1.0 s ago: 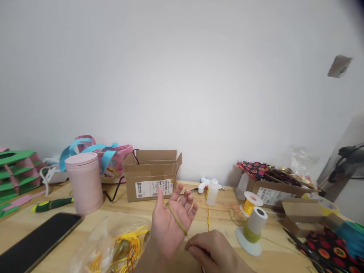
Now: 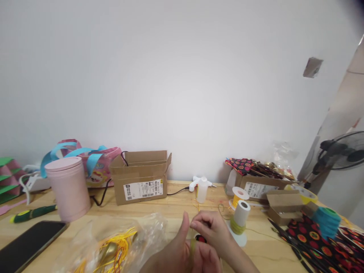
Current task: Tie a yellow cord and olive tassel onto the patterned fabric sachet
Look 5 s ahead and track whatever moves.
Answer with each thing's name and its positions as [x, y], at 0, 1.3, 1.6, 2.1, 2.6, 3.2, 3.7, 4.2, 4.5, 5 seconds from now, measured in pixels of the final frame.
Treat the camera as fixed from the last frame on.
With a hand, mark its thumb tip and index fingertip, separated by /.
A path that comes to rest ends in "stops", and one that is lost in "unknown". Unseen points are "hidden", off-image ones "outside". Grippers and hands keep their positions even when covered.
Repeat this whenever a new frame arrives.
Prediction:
olive thread bundle (tassel): [192, 252] [190, 247] [179, 240] [170, 220] [187, 249] hidden hidden [184, 242] [173, 226] [188, 243]
left hand: [189, 211]/[216, 272] [187, 211]/[210, 264] [173, 200]/[195, 231] [166, 192]/[181, 193] [189, 207]/[211, 262] [223, 270]/outside [208, 236]/outside [190, 211]/[198, 247] [169, 193]/[183, 192] [188, 202]/[213, 227]
right hand: [191, 221]/[191, 231] [191, 219]/[193, 224] [188, 226]/[188, 237] [185, 242]/[184, 246] [191, 228]/[191, 231] [227, 228]/[225, 233] [241, 160]/[242, 169] [201, 203]/[188, 208] [182, 258]/[181, 269] [196, 229]/[195, 234]

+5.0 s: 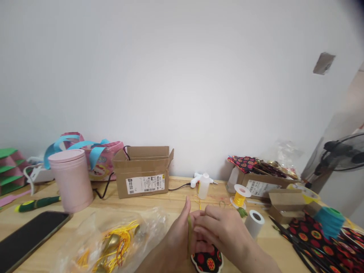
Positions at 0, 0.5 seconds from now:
olive thread bundle (tassel): [190, 237] [192, 245]
left hand: [191, 197]/[215, 222] [184, 202]/[224, 258]
right hand: [199, 224]/[197, 229] [198, 215]/[196, 224]

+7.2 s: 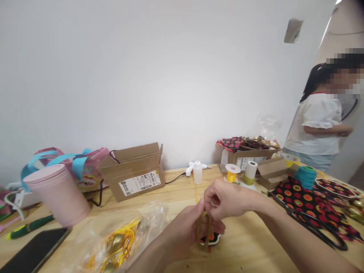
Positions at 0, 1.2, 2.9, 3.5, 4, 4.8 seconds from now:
olive thread bundle (tassel): [204, 227] hidden hidden [186, 200] [187, 202] [185, 199]
thin gold string: hidden [217, 180] [215, 181] [213, 180] [213, 178] [193, 202]
right hand: [216, 214]/[211, 217] [217, 171]/[224, 181] [218, 184]/[217, 188] [215, 182]/[217, 186] [214, 174]/[217, 178] [195, 202]/[193, 206]

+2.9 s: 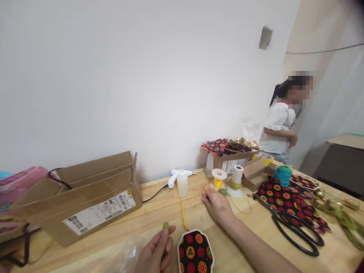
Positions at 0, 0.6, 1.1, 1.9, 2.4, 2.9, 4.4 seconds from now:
olive thread bundle (tassel): hidden [169, 231] [172, 233] [168, 230] [183, 235] [185, 238] [185, 241]
thin gold string: [204, 194] [201, 194] [203, 194] [178, 233] [177, 228] [185, 225] [187, 247]
right hand: [206, 197]/[205, 202] [203, 195]/[205, 200] [203, 189]/[205, 191] [182, 231]/[179, 236] [186, 222]/[180, 232] [190, 213]/[192, 223] [182, 227]/[185, 237]

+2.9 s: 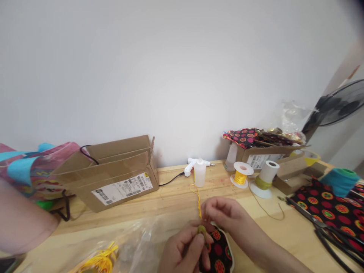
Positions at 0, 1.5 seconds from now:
thin gold string: [204, 220] [207, 244]
left hand: [206, 230]/[211, 242] [205, 232]/[208, 258]
right hand: [209, 206]/[211, 217] [199, 219]/[202, 231]

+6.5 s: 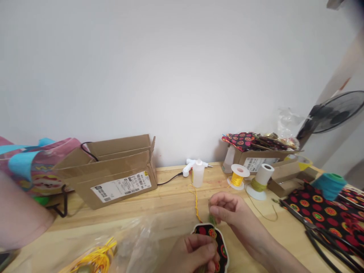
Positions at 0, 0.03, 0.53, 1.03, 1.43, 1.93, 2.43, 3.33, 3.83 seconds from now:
olive thread bundle (tassel): [202, 268] [201, 268] [200, 266] [198, 264] [197, 263] [194, 260] [193, 259] [193, 256] [192, 249]
green tassel cap bead: [212, 219] [212, 218] [212, 229] [206, 218] [204, 222] hidden hidden hidden hidden
thin gold string: [214, 231] [214, 231] [218, 244] [204, 233] [204, 227] hidden hidden hidden [200, 221]
right hand: [210, 210]/[210, 206] [210, 209]/[210, 204] [200, 212]/[201, 209] [205, 237]/[207, 238] [203, 218]/[204, 223] [207, 225]/[198, 229] [205, 223]/[204, 230] [204, 229]/[207, 236] [210, 224]/[203, 226]

